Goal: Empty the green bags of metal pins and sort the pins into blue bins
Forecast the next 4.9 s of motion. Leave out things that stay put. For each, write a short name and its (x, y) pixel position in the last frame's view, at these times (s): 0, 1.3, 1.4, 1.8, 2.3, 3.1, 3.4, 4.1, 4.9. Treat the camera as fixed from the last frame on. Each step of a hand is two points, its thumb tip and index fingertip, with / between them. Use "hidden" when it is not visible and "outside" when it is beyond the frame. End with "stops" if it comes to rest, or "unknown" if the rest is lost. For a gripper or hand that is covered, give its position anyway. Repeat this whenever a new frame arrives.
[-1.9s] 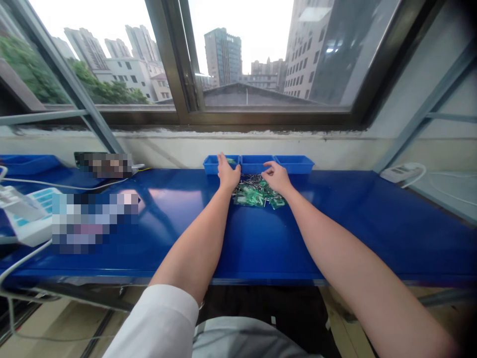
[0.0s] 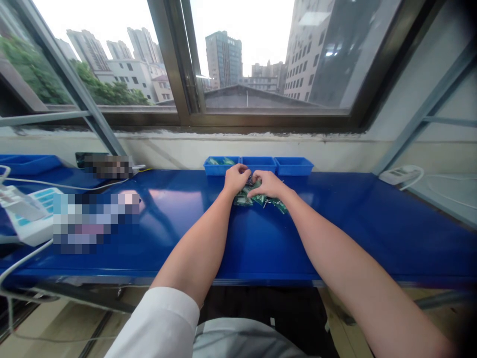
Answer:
small green plastic bag: (256, 190) (257, 174) (258, 169) (242, 172) (226, 163) hidden hidden hidden hidden
left hand: (248, 172)/(248, 170) (255, 176)/(255, 172) (256, 174)/(254, 172) (237, 166)/(236, 167) (234, 166)/(222, 156) (248, 177)/(249, 174) (249, 187)/(253, 185) (254, 184)/(243, 178) (258, 186)/(247, 181)
right hand: (248, 196)/(254, 184) (261, 174)/(261, 172) (262, 171)/(262, 167) (262, 174)/(262, 169) (261, 178)/(260, 172) (264, 190)/(261, 183) (270, 188)/(270, 188) (257, 188)/(262, 183) (267, 197)/(269, 185)

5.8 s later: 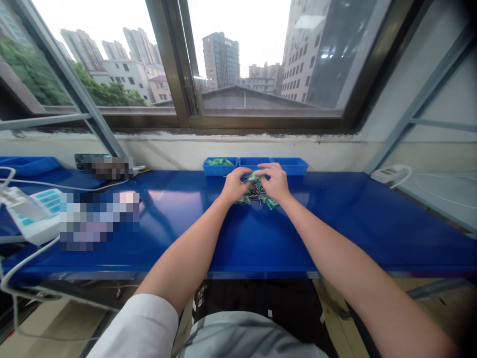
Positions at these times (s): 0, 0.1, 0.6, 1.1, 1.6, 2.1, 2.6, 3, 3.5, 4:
small green plastic bag: (253, 178) (251, 174) (232, 179) (231, 179) (230, 179) (227, 177) (226, 156) (225, 161) hidden hidden
left hand: (252, 181)/(253, 173) (252, 175)/(249, 171) (229, 174)/(224, 173) unknown
right hand: (261, 175)/(255, 176) (258, 175)/(256, 173) (253, 184)/(252, 185) (252, 188)/(251, 189) (252, 190)/(252, 191) (252, 189)/(252, 191) (253, 189)/(252, 191) (256, 187)/(255, 189) (268, 186)/(264, 186) (265, 207)/(265, 195)

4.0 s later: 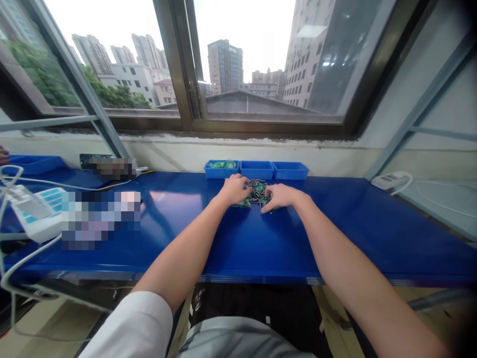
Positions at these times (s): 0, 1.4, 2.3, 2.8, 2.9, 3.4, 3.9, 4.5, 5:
small green plastic bag: (266, 202) (254, 188) (231, 166) (228, 164) hidden hidden hidden hidden hidden
small green plastic bag: hidden hidden (245, 194) (245, 194) (245, 194) (246, 194) (242, 185) (255, 183) (251, 176)
left hand: (252, 188)/(250, 185) (251, 187)/(252, 182) (226, 167)/(226, 166) (221, 173)/(219, 165) (221, 174)/(221, 168) (244, 190)/(238, 191) (240, 178)/(241, 180) (250, 189)/(254, 169) (249, 176)/(245, 166)
right hand: (265, 211)/(266, 198) (257, 183)/(257, 181) (258, 182)/(258, 181) (258, 184)/(256, 185) (256, 188)/(254, 187) (244, 201)/(245, 196) (249, 184)/(253, 178) (265, 180)/(255, 176) (255, 178)/(258, 173)

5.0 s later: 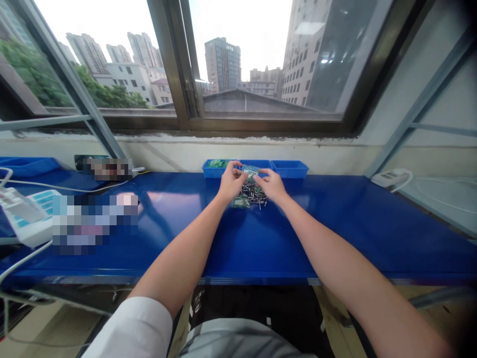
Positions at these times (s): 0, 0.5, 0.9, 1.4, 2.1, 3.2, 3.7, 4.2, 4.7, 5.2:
small green plastic bag: (250, 176) (227, 174) (223, 163) hidden hidden hidden hidden hidden hidden hidden
small green plastic bag: (240, 202) (240, 202) (240, 202) (240, 202) (241, 199) (251, 176) (231, 173) (220, 162) stops
left hand: (247, 175)/(243, 166) (222, 170)/(221, 170) (221, 176)/(210, 159) (236, 189)/(230, 191) (243, 199)/(236, 196) (247, 174)/(242, 163) (226, 169)/(228, 172) (227, 171)/(225, 166) (239, 183)/(241, 181) (255, 196)/(257, 189)
right hand: (254, 177)/(257, 172) (253, 180)/(254, 185) (251, 183)/(252, 187) (244, 203)/(244, 191) (242, 209)/(244, 194) (260, 174)/(262, 165) (271, 166)/(268, 170) (266, 169)/(264, 173) (262, 183)/(263, 181) (258, 189)/(261, 185)

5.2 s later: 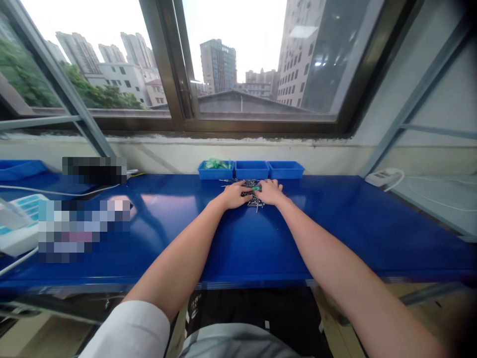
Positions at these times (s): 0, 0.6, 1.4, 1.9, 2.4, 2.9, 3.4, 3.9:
small green plastic bag: (256, 187) (252, 185) (249, 180) (235, 174) (225, 169) (215, 163) (215, 163) hidden
left hand: (252, 197)/(253, 191) (251, 199)/(252, 193) (241, 184)/(246, 178) (234, 174)/(230, 168) unknown
right hand: (255, 191)/(257, 187) (256, 189)/(256, 183) (254, 181)/(254, 183) (254, 181)/(254, 177) (252, 186)/(251, 182) (260, 178)/(258, 181) (265, 177)/(272, 183) (261, 169)/(258, 175)

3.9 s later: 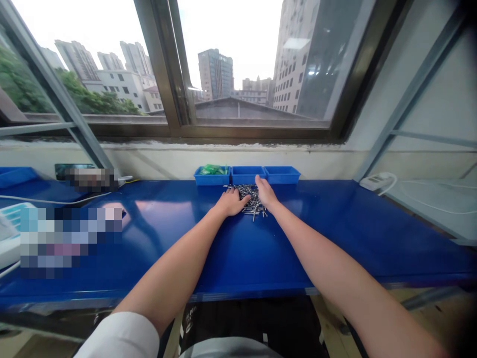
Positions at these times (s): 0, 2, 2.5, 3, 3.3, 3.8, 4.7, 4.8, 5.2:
right hand: (258, 175)/(255, 180) (253, 182)/(255, 185) (252, 182)/(255, 185) (256, 180)/(256, 184) (255, 184)/(259, 184) (259, 186)/(261, 183) (254, 192)/(252, 188) (254, 192)/(254, 188) (251, 192)/(251, 191)

